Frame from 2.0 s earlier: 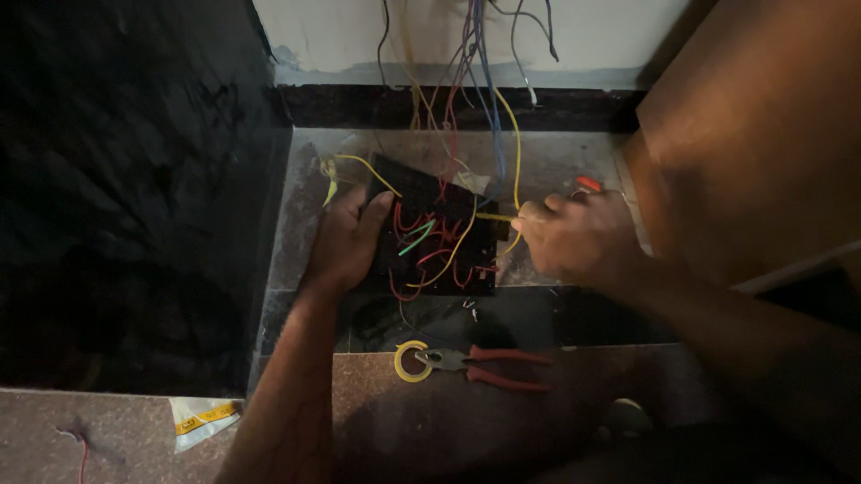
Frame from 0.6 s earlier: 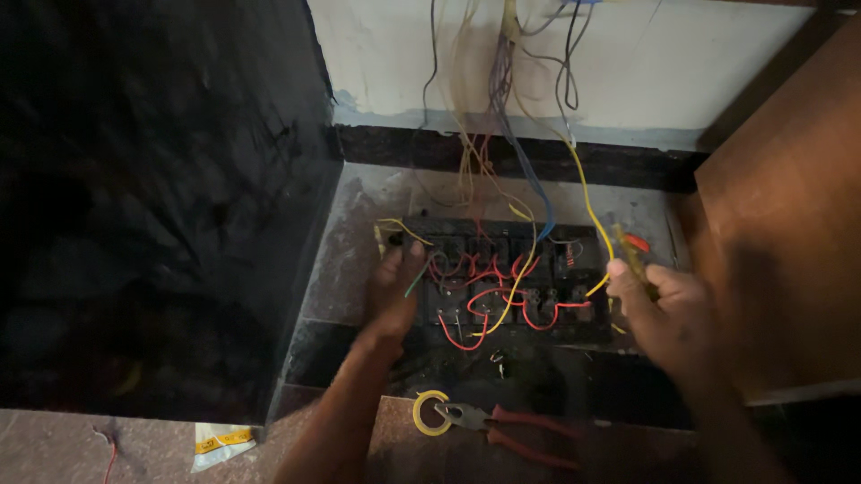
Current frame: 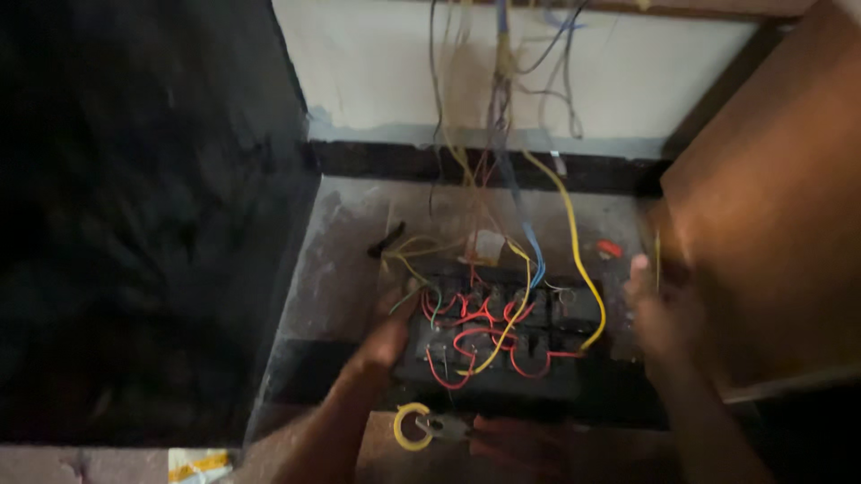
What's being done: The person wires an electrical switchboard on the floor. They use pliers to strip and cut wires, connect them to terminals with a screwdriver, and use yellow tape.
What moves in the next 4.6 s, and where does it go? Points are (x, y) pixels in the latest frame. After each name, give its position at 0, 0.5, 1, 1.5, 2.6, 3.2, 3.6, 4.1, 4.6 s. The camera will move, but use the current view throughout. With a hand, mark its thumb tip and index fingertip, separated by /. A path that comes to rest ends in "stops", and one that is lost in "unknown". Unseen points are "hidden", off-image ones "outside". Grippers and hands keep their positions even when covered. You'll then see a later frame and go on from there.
black wired switchboard: (504, 328) (523, 324) (529, 326) (545, 329) (543, 324) (532, 317) stops
yellow screwdriver: (658, 262) (648, 253) (637, 244) (626, 235) (650, 231) (631, 232) stops
left hand: (414, 286)/(436, 294) (421, 276)/(441, 275) (414, 279)/(443, 284) (403, 267)/(472, 288) (400, 272)/(474, 292) (388, 262)/(464, 279) (389, 258)/(462, 269) (384, 258)/(464, 269) (379, 263)/(465, 271)
right hand: (631, 258)/(629, 290) (635, 280)/(605, 297) (650, 274)/(610, 283) (671, 262)/(626, 264) (675, 248)/(622, 248) (656, 249)/(615, 254) (657, 247)/(621, 253) (654, 245)/(617, 257) (655, 253)/(619, 262)

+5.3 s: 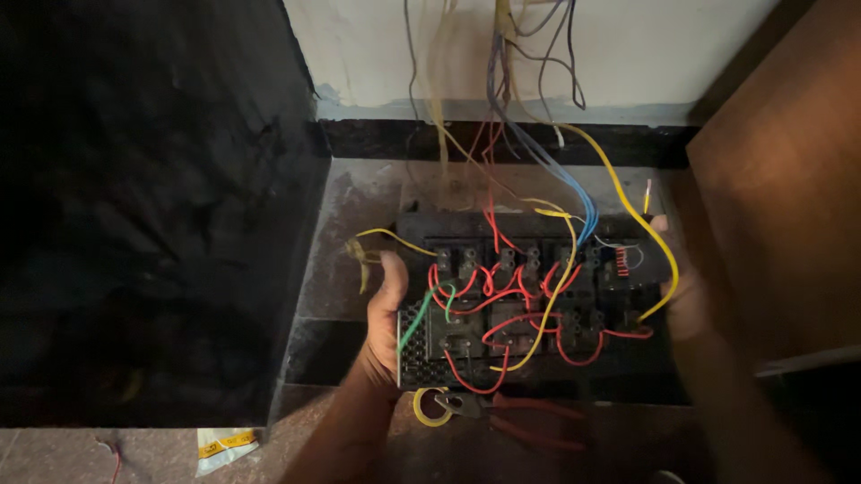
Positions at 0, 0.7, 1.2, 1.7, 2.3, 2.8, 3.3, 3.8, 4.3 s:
black wired switchboard: (535, 298) (545, 295) (543, 294) (541, 289) (531, 283) (528, 285) (517, 310) (508, 304) (508, 304)
yellow screwdriver: (647, 203) (656, 194) (664, 192) (664, 193) (674, 191) (658, 199) (618, 264) (604, 265) (606, 270)
thin yellow wire: (373, 233) (379, 227) (377, 230) (377, 223) (374, 218) (389, 221) (386, 230) (395, 221) (392, 224)
left hand: (382, 252)/(477, 265) (383, 246)/(485, 265) (377, 253)/(486, 275) (383, 250)/(476, 266) (375, 208)/(444, 226) (401, 225)/(425, 222) (428, 256)/(420, 229) (426, 266)/(429, 248) (429, 268)/(433, 254)
right hand: (664, 228)/(644, 225) (673, 243)/(663, 222) (685, 217)/(648, 221) (682, 215)/(639, 213) (681, 212)/(636, 225) (653, 221)/(627, 237) (615, 290)/(613, 303) (599, 284)/(606, 286) (601, 292)/(611, 290)

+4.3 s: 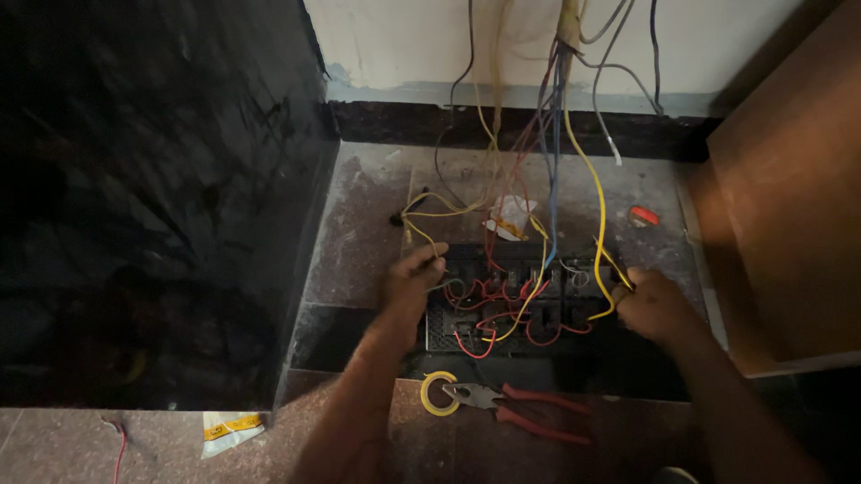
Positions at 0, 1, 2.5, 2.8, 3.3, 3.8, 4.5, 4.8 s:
black wired switchboard: (519, 301) (510, 306) (509, 299) (510, 300) (508, 297) (506, 294) (499, 247) (501, 255)
yellow screwdriver: (619, 270) (607, 277) (610, 273) (613, 275) (608, 274) (610, 279) (602, 282) (598, 274)
thin yellow wire: (406, 216) (410, 221) (399, 217) (394, 226) (392, 213) (420, 209) (432, 212) (434, 212)
left hand: (443, 263)/(447, 248) (438, 267)/(439, 253) (411, 237)/(420, 243) (423, 241)/(394, 228) (418, 231)/(383, 215) (411, 220)/(418, 218) (428, 232)/(428, 219) (428, 228)/(434, 234)
right hand: (613, 292)/(622, 290) (604, 296)/(617, 288) (607, 291)/(618, 277) (610, 296)/(620, 285) (605, 297)/(618, 280) (597, 292)/(613, 272) (584, 303)/(600, 297) (588, 291)/(600, 287)

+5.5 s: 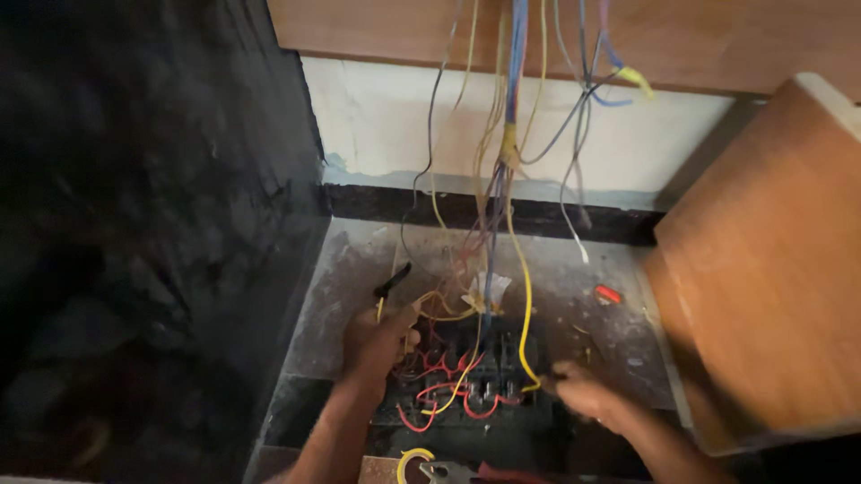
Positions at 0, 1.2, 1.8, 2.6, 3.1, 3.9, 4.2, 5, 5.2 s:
black wired switchboard: (464, 376) (460, 343) (460, 343) (460, 343) (455, 302) (470, 326) (483, 369) (472, 378) (468, 366)
yellow screwdriver: (545, 382) (549, 382) (560, 376) (519, 404) stops
blue wire: hidden hidden hidden (467, 242) (495, 207) (512, 254) (520, 279) (546, 341) (558, 336)
thin yellow wire: (410, 307) (402, 309) (386, 291) (320, 334) stops
left hand: (412, 311)/(411, 325) (398, 328)/(402, 317) (389, 320)/(372, 308) (372, 302)/(346, 289) (377, 296)/(350, 283) (454, 294)/(451, 275) (473, 292)/(475, 257) (483, 298)/(486, 284) (473, 292)/(476, 279)
right hand: (539, 377)/(546, 380) (532, 392)/(548, 392) (550, 388)/(569, 388) (475, 225)/(467, 221) (494, 203)/(487, 195) (499, 262)/(498, 253) (505, 287)/(499, 276) (528, 309)/(529, 289) (533, 306)/(525, 288)

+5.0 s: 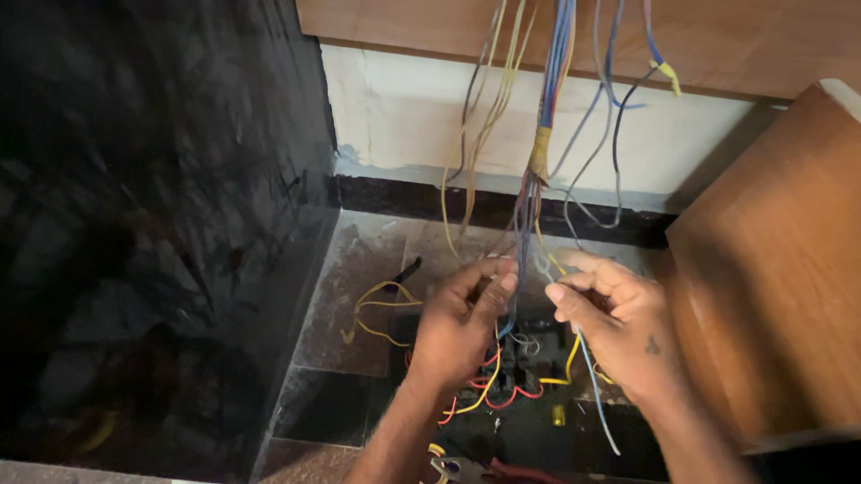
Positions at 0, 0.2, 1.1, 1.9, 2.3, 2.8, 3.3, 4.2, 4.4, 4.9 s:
black wired switchboard: (498, 366) (494, 354) (483, 374) (463, 360) (485, 372) (464, 248) (464, 248) (491, 331) (500, 382) (500, 298)
blue wire: (576, 329) (588, 324) (553, 304) (528, 293) (510, 321) (509, 205) (495, 188) (568, 322) (559, 328) (544, 326)
left hand: (513, 282)/(515, 269) (503, 276)/(505, 264) (511, 280)/(518, 269) (520, 286)/(498, 282) (512, 268)/(511, 277) (473, 253)/(478, 258) (448, 243)/(454, 256) (501, 295)/(496, 292) (538, 322)/(539, 330) (524, 301)/(526, 310)
right hand: (557, 295)/(557, 276) (561, 294)/(552, 275) (543, 297)/(541, 278) (538, 298)/(531, 284) (538, 301)/(522, 296) (524, 314)/(511, 300) (484, 212)/(499, 178) (565, 377)/(549, 380) (546, 372)/(529, 371) (545, 379)/(535, 364)

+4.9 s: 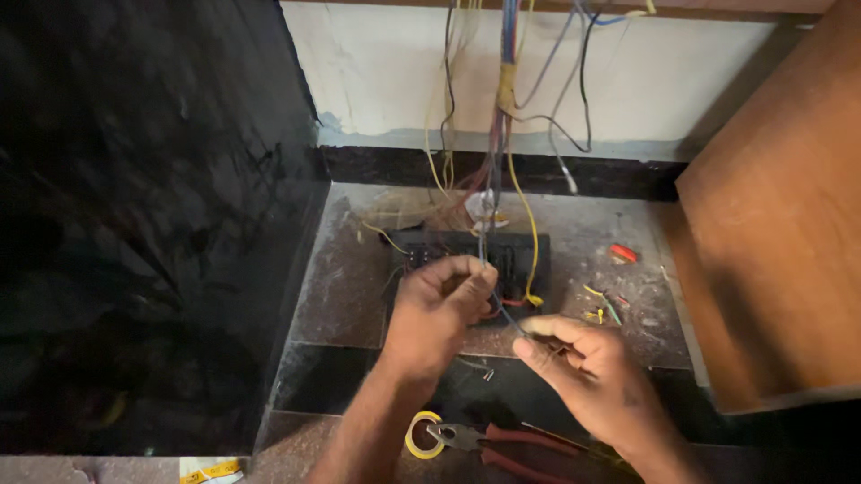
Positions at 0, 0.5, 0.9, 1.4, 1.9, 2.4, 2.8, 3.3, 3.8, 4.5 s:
black wired switchboard: (471, 276) (471, 276) (471, 276) (471, 276) (471, 276) (460, 273) (460, 289) (471, 340) (509, 479) (470, 410)
blue wire: (499, 304) (506, 305) (504, 307) (494, 313) (513, 270) (506, 272) (500, 280) (509, 292) (510, 328) (519, 360)
thin yellow wire: (373, 222) (373, 222) (373, 222) (373, 222) (373, 222) (373, 222) (331, 226) (291, 312) hidden (284, 453)
left hand: (493, 275)/(496, 283) (479, 262)/(488, 275) (481, 270)/(489, 281) (482, 275)/(488, 278) (398, 300)/(388, 300) (391, 297)/(381, 287) (387, 274)/(392, 290) (399, 291)/(404, 301) (388, 326)/(400, 332) (385, 323)/(394, 326)
right hand: (521, 352)/(514, 337) (531, 344)/(529, 315) (536, 341)/(540, 322) (517, 361)/(515, 338) (543, 330)/(546, 311) (530, 326)/(530, 309) (525, 339)/(525, 325) (538, 338)/(534, 324) (531, 366)/(527, 354) (522, 407)/(515, 387)

